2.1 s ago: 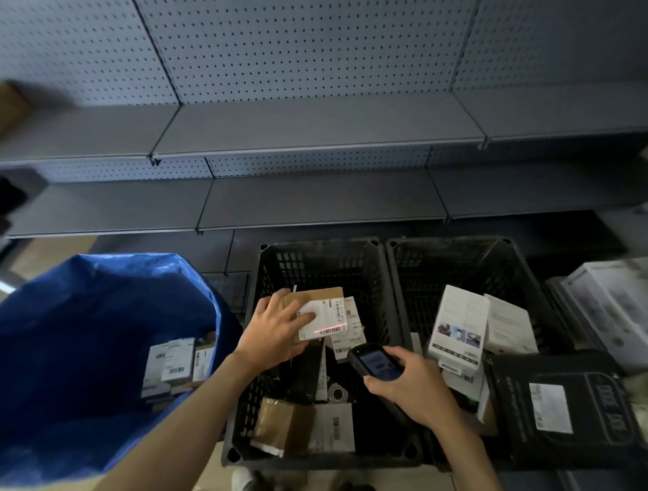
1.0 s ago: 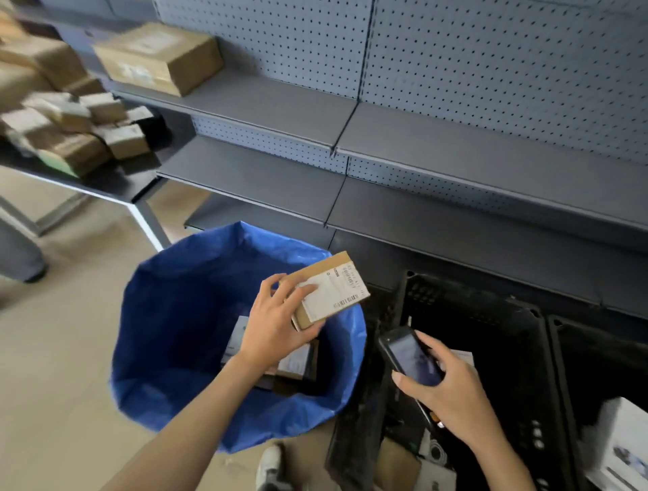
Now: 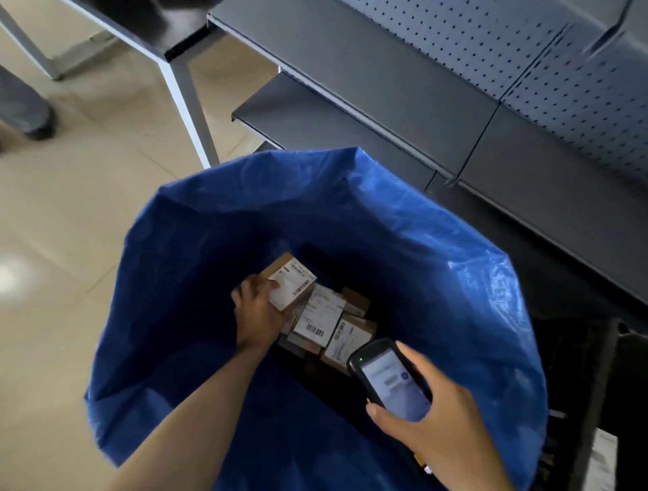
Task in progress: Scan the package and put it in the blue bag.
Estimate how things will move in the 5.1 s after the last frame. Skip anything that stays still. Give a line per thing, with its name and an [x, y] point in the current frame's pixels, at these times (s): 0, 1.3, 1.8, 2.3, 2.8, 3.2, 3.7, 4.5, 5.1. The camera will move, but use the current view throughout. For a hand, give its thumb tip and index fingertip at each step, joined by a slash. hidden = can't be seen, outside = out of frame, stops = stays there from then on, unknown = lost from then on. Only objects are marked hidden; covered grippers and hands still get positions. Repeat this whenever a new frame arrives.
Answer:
black handheld barcode scanner: [391, 383] [489, 482] outside outside outside outside outside outside outside
long box covered by white barcode label: [602, 461] [602, 461] [602, 461] [602, 461] [602, 461] [602, 471] [634, 489] outside outside
left hand: [295, 314]/[279, 290] [326, 342]/[345, 326] [575, 466]/[579, 440] outside outside outside/[609, 480] outside/[633, 488] outside outside
right hand: [368, 424]/[389, 344] outside/[522, 421] outside outside outside outside outside outside outside

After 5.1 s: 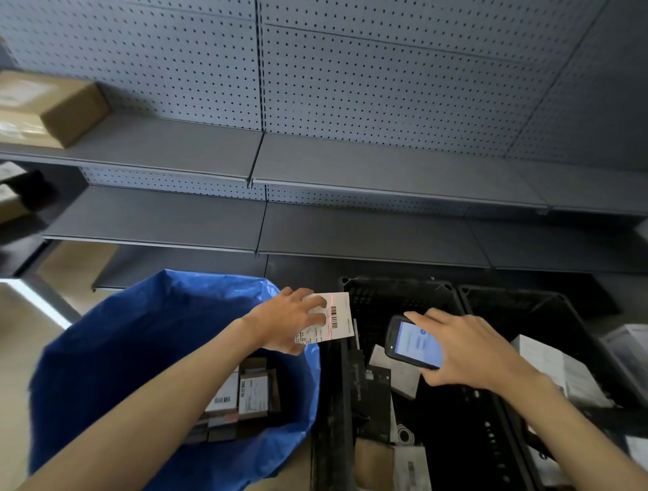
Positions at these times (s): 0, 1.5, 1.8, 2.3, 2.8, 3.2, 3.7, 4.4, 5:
black handheld barcode scanner: [415, 343] [290, 357] [270, 358] [277, 360] [292, 366] [301, 370] [383, 382] [474, 396] [485, 416]
long box covered by white barcode label: [324, 318] [214, 360] [226, 369] [253, 377] [257, 389] stops
small taped brown box with white label: [375, 466] [375, 466] [375, 466] [375, 466] [375, 466] [375, 466] [375, 466] [375, 466] [396, 475]
left hand: [305, 346]/[325, 318] [221, 395]/[208, 370] [233, 396]/[222, 370] [264, 395]/[247, 373] [268, 400]/[258, 384] [252, 393]/[245, 376] [296, 366]/[298, 359] [402, 426]/[406, 422] [388, 450]/[397, 445]
right hand: [424, 372]/[405, 307] [282, 383]/[286, 333] [260, 380]/[270, 339] [268, 383]/[277, 341] [282, 392]/[290, 345] [289, 394]/[303, 344] [367, 406]/[385, 359] [471, 422]/[468, 371] [483, 440]/[476, 392]

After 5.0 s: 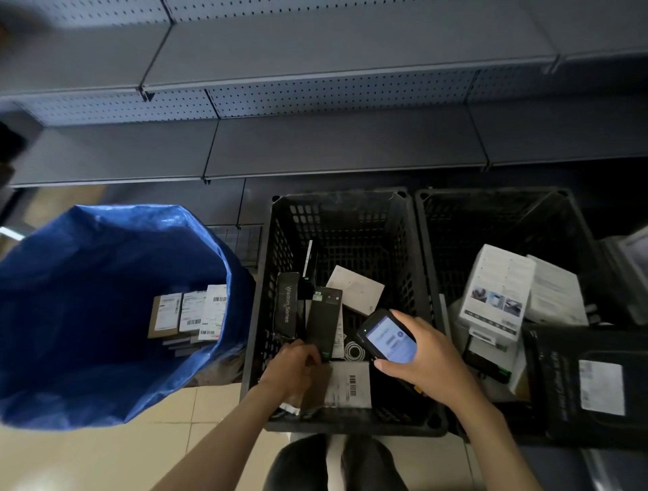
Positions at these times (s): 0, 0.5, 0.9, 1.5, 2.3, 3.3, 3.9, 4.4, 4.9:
black handheld barcode scanner: [389, 338] [412, 331] [409, 336] [419, 332] [418, 340] [450, 350] [435, 321] [442, 310] [405, 293]
small taped brown box with white label: [306, 390] [335, 352] [337, 329] [346, 323] [384, 315] [371, 323] [351, 295] [346, 288] [322, 273]
left hand: [307, 367]/[319, 363] [339, 335]/[345, 338] [353, 349]/[338, 304] [348, 319]/[329, 293] [338, 340]/[348, 314] [364, 334]/[362, 301] [337, 319]/[339, 282] [331, 311]/[335, 276] [310, 298]/[307, 260]
right hand: [377, 363]/[387, 313] [399, 354]/[415, 301] [398, 360]/[413, 307] [406, 356]/[418, 306] [405, 362]/[419, 312] [434, 373]/[453, 323] [437, 351]/[427, 285] [447, 344]/[429, 276] [409, 324]/[392, 257]

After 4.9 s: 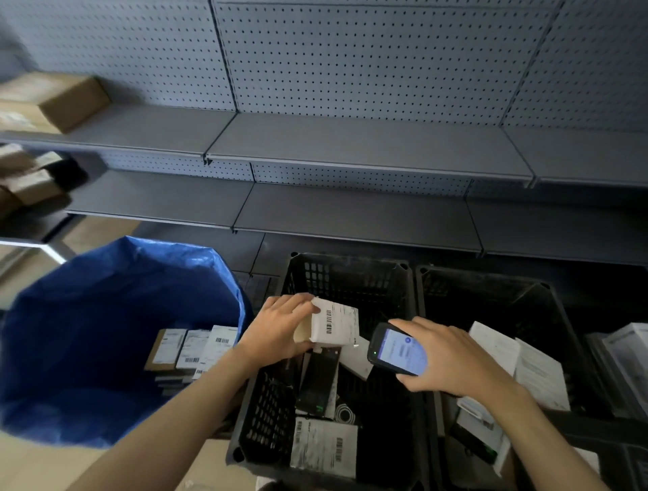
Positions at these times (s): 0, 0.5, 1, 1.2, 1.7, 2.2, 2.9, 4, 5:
black handheld barcode scanner: [399, 350] [292, 309] [183, 301] [175, 306] [189, 306] [205, 316] [323, 333] [415, 347] [415, 367]
small taped brown box with white label: [328, 323] [221, 293] [152, 313] [162, 326] [192, 339] stops
slim black box with white label: [315, 312] [315, 312] [315, 312] [315, 312] [315, 312] [315, 312] [315, 312] [318, 305] [345, 346]
left hand: [314, 345]/[317, 309] [207, 319]/[189, 288] [139, 336]/[120, 313] [154, 343]/[135, 326] [192, 353]/[175, 345] [179, 348]/[174, 338] [252, 312]/[252, 308] [319, 327]/[319, 318] [331, 390]/[338, 367]
right hand: [399, 378]/[390, 317] [285, 333]/[291, 283] [170, 322]/[188, 281] [162, 325]/[182, 287] [176, 324]/[193, 293] [190, 336]/[213, 297] [304, 352]/[332, 313] [401, 365]/[417, 327] [400, 385]/[419, 344]

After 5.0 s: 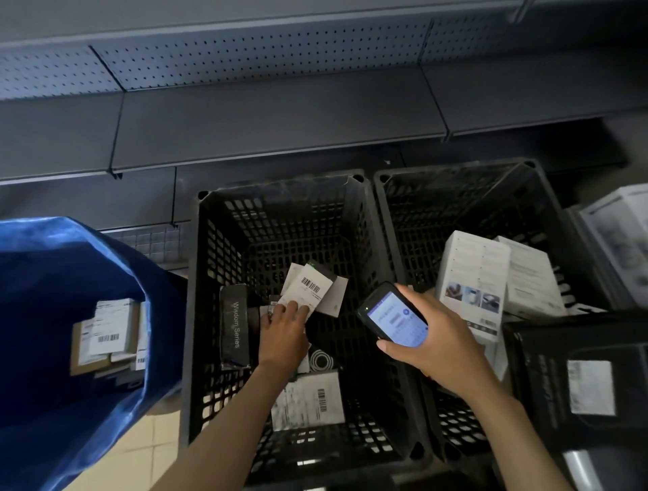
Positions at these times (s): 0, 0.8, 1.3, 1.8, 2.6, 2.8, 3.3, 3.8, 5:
black handheld barcode scanner: [395, 318] [410, 313] [386, 292] [349, 286] [3, 334] [5, 346] [39, 343] [60, 342] [322, 324]
slim black box with white label: [305, 291] [302, 282] [270, 274] [227, 281] outside outside [53, 338] [71, 340] [75, 348]
left hand: [299, 346]/[302, 318] [285, 321]/[299, 300] [244, 313]/[264, 293] [202, 326]/[219, 304] outside outside [69, 357]/[65, 345] [86, 364]/[83, 348] [213, 290]/[220, 277]
right hand: [380, 346]/[395, 287] [407, 346]/[408, 275] [396, 327]/[374, 249] [357, 321]/[340, 239] outside/[3, 296] outside/[8, 308] [27, 379]/[41, 315] [40, 377]/[70, 313] [299, 356]/[329, 287]

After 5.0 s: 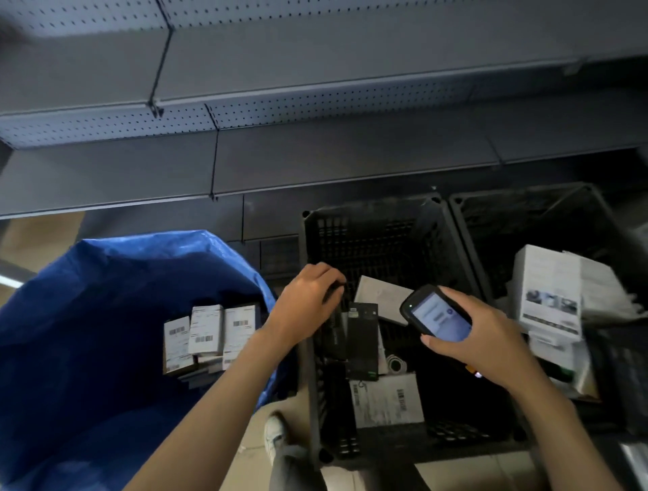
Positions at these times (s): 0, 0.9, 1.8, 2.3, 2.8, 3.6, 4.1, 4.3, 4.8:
black handheld barcode scanner: [437, 316] [467, 316] [469, 346] [504, 340] [509, 338] [495, 344] [492, 316] [486, 311] [433, 305]
wide black box with lettering and white label: [332, 334] [342, 331] [350, 335] [366, 318] [396, 311] [402, 306] [398, 281] [391, 277] [321, 274]
flat black box with green mark: [362, 341] [362, 341] [362, 341] [400, 330] hidden hidden [395, 332] stops
left hand: [340, 288]/[342, 279] [350, 303]/[351, 287] [336, 316]/[367, 303] [351, 314]/[363, 289] [376, 306]/[369, 262] [382, 328]/[383, 296] [374, 306]/[377, 272] [367, 304]/[369, 270] [302, 313]/[294, 281]
right hand: [422, 341]/[438, 287] [459, 341]/[459, 288] [463, 373]/[461, 316] [493, 369]/[496, 311] [504, 366]/[505, 307] [489, 371]/[488, 314] [501, 347]/[480, 290] [496, 345]/[472, 282] [435, 339]/[419, 274]

